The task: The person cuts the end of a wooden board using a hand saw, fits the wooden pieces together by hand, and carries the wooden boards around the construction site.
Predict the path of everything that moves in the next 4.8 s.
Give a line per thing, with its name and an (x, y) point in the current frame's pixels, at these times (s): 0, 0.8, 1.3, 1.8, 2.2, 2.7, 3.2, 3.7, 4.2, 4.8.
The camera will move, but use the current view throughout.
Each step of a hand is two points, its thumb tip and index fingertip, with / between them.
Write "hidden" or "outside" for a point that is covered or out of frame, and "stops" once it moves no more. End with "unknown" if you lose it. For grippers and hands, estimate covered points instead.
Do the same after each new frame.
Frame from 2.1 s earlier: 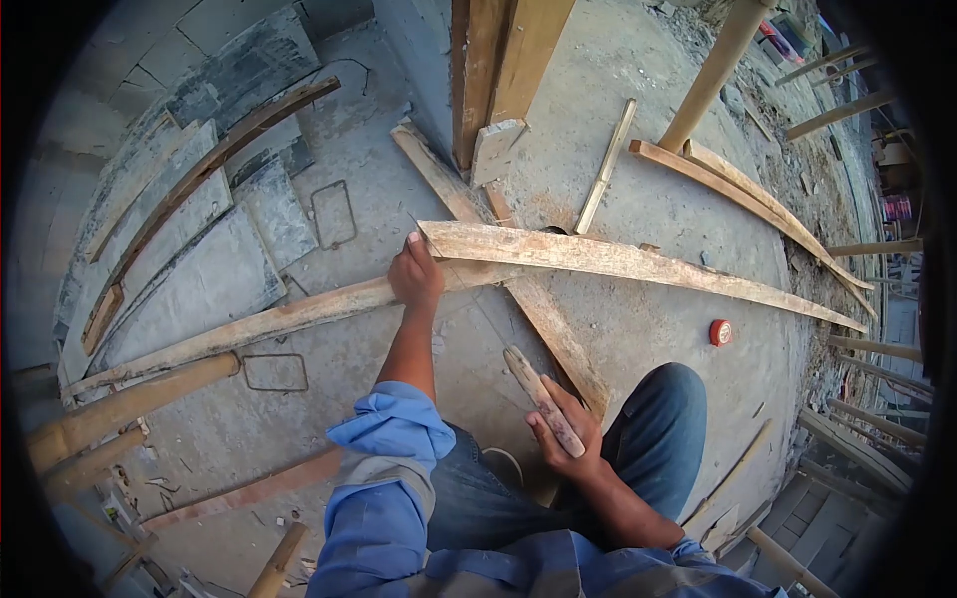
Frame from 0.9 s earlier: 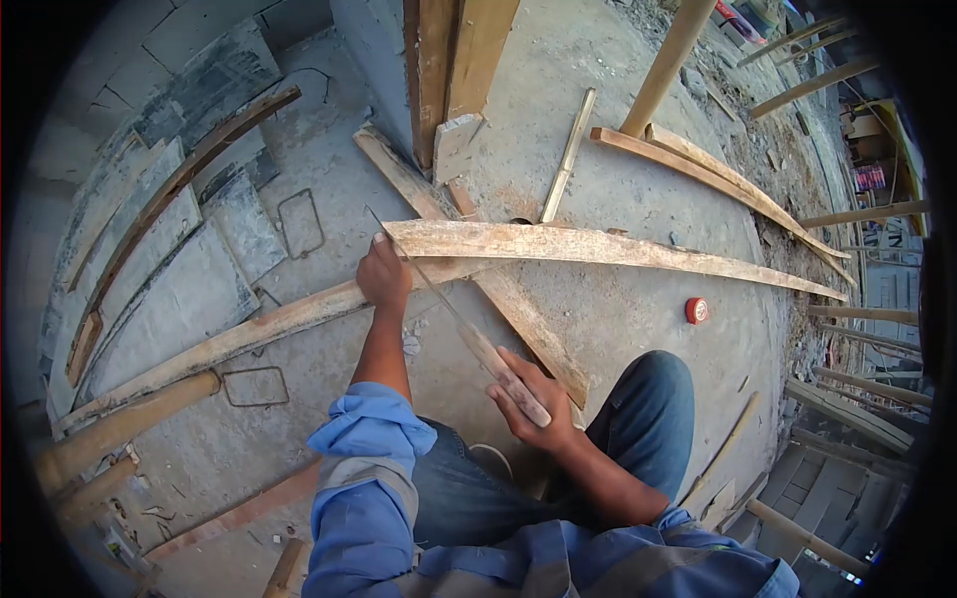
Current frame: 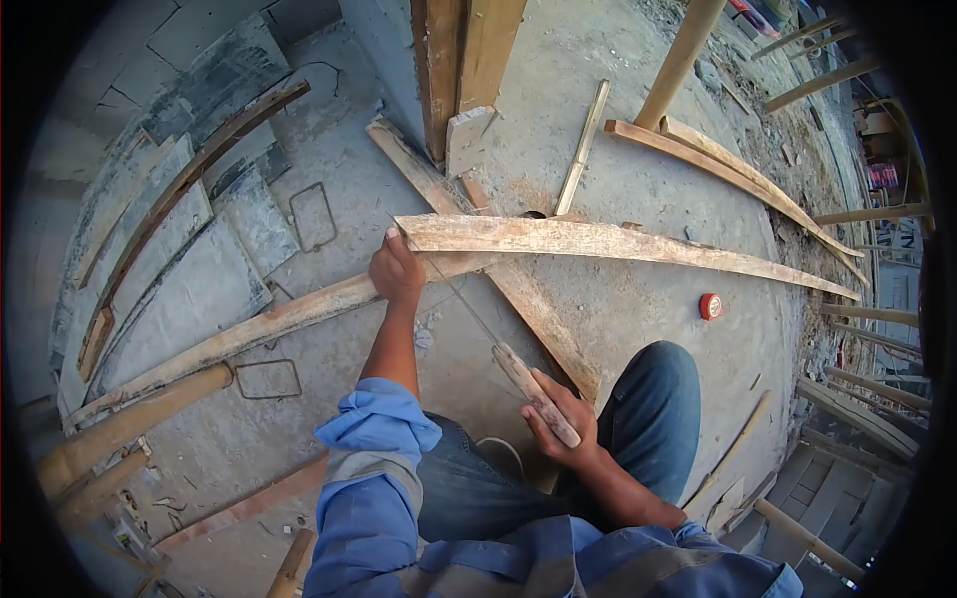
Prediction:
hand saw with wooden handle: (495, 345) (445, 286) (489, 334) (488, 333) (486, 334) (457, 293) (406, 235) (398, 227) (411, 237) (496, 340)
right hand: (513, 399)/(521, 360) (469, 350)/(480, 306) (512, 403)/(525, 360) (507, 394)/(519, 353) (501, 384)/(513, 338) (485, 356)/(493, 318) (430, 294)/(440, 255) (424, 279)/(431, 241) (431, 293)/(439, 254) (516, 389)/(528, 345)

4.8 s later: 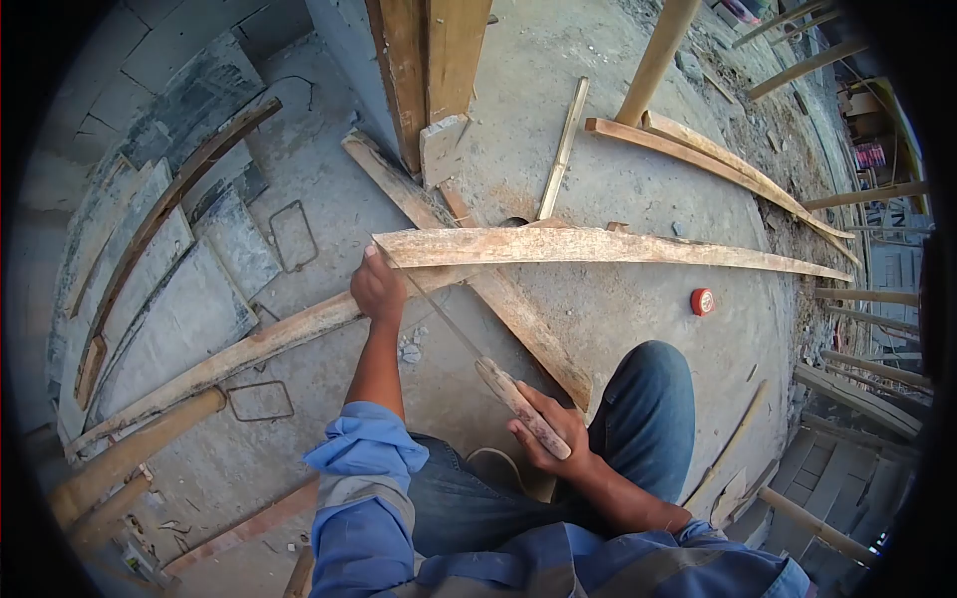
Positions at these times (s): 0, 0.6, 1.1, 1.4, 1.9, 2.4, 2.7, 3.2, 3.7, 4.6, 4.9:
hand saw with wooden handle: (478, 359) (382, 250) (381, 253) (393, 265) (372, 244) (386, 261) (390, 259) (369, 243) (414, 290) (418, 298) (384, 261)
right hand: (502, 407)/(512, 363) (422, 319)/(427, 279) (415, 320)/(420, 285) (427, 327)/(431, 287) (405, 307)/(412, 271) (420, 330)/(427, 291) (423, 319)/(429, 281) (396, 303)/(401, 264) (445, 351)/(449, 310) (452, 357)/(458, 318) (416, 319)/(422, 279)

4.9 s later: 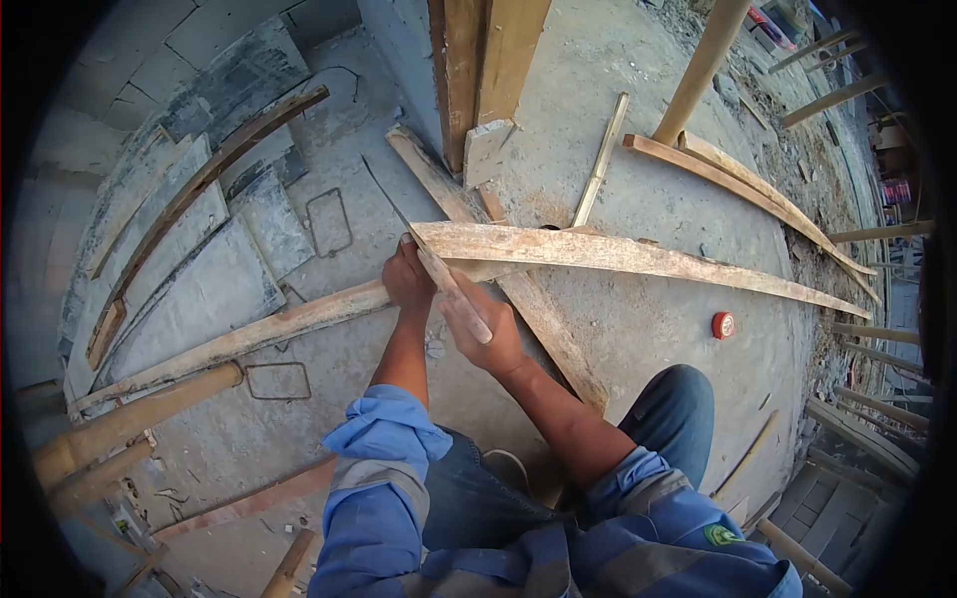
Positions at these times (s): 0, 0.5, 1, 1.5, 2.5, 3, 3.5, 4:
hand saw with wooden handle: (423, 253) (423, 251) (454, 291) (500, 350) (428, 256) (413, 237) (429, 255) (467, 308)
right hand: (449, 312)/(458, 274) (450, 321)/(458, 283) (480, 352)/(492, 312) (517, 396)/(529, 357) (454, 320)/(464, 283) (434, 295)/(444, 256) (452, 312)/(458, 280) (493, 378)/(504, 335)

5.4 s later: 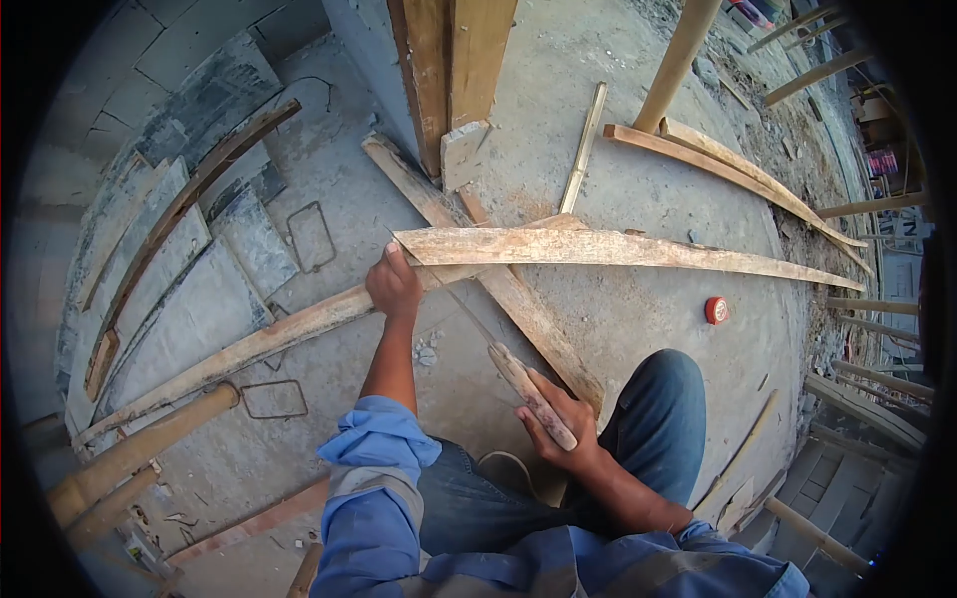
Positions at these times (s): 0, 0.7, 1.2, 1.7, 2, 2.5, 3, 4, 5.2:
hand saw with wooden handle: (492, 345) (432, 288) (480, 337) (508, 358) (445, 296) (495, 347) (486, 342) (407, 254) (466, 315)
left hand: (392, 245)/(400, 260) (402, 248)/(397, 247) (395, 243)/(402, 251) (395, 245)/(397, 249) (401, 245)/(395, 243) (399, 243)/(389, 237) (394, 239)/(398, 250) stops
right hand: (519, 412)/(530, 370) (456, 347)/(464, 301) (516, 407)/(525, 364) (531, 417)/(542, 371) (474, 358)/(483, 315) (517, 401)/(526, 360) (509, 401)/(517, 357) (429, 312)/(438, 275) (498, 375)/(504, 337)

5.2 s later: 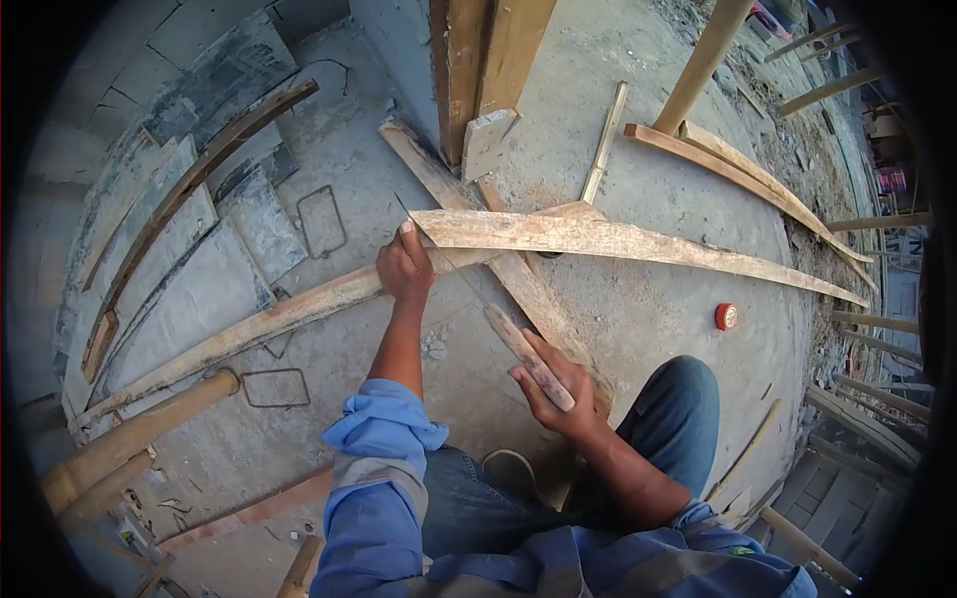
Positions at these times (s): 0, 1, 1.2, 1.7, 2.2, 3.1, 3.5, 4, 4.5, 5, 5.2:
hand saw with wooden handle: (486, 308) (415, 227) (518, 338) (494, 315) (447, 268) (429, 244) (452, 268) (416, 229) (419, 232) (470, 291) (458, 274)
right hand: (516, 372)/(526, 332) (442, 293)/(450, 257) (534, 386)/(543, 349) (516, 384)/(527, 344) (477, 328)/(486, 289) (459, 306)/(465, 271) (484, 330)/(492, 294) (449, 289)/(457, 254) (443, 288)/(450, 255) (497, 353)/(507, 317) (489, 338)/(498, 301)

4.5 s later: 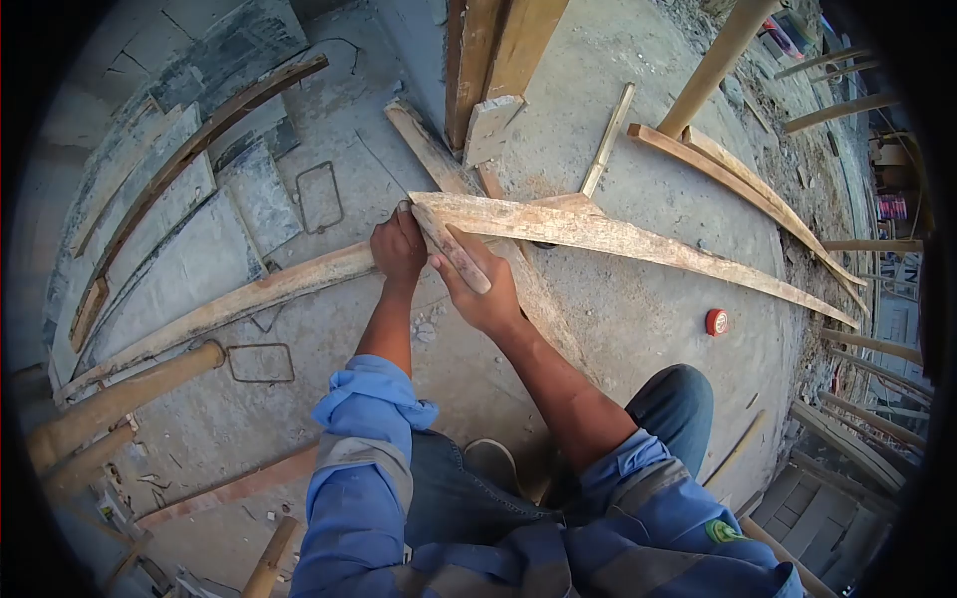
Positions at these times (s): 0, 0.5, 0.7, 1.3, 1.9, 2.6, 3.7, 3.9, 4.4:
hand saw with wooden handle: (417, 209) (464, 271) (453, 254) (435, 227) stops
long pale board with angled end: (639, 241) (641, 242) (640, 240) (649, 238) (671, 248) (673, 245) (627, 231) (626, 232) (641, 236)
right hand: (438, 265)/(447, 233) (488, 335)/(500, 299) (480, 320)/(492, 283) (464, 292)/(475, 254) (606, 339)/(610, 303) (584, 255)/(595, 198) (575, 255)/(577, 199) (524, 311)/(524, 246) (470, 294)/(476, 263)

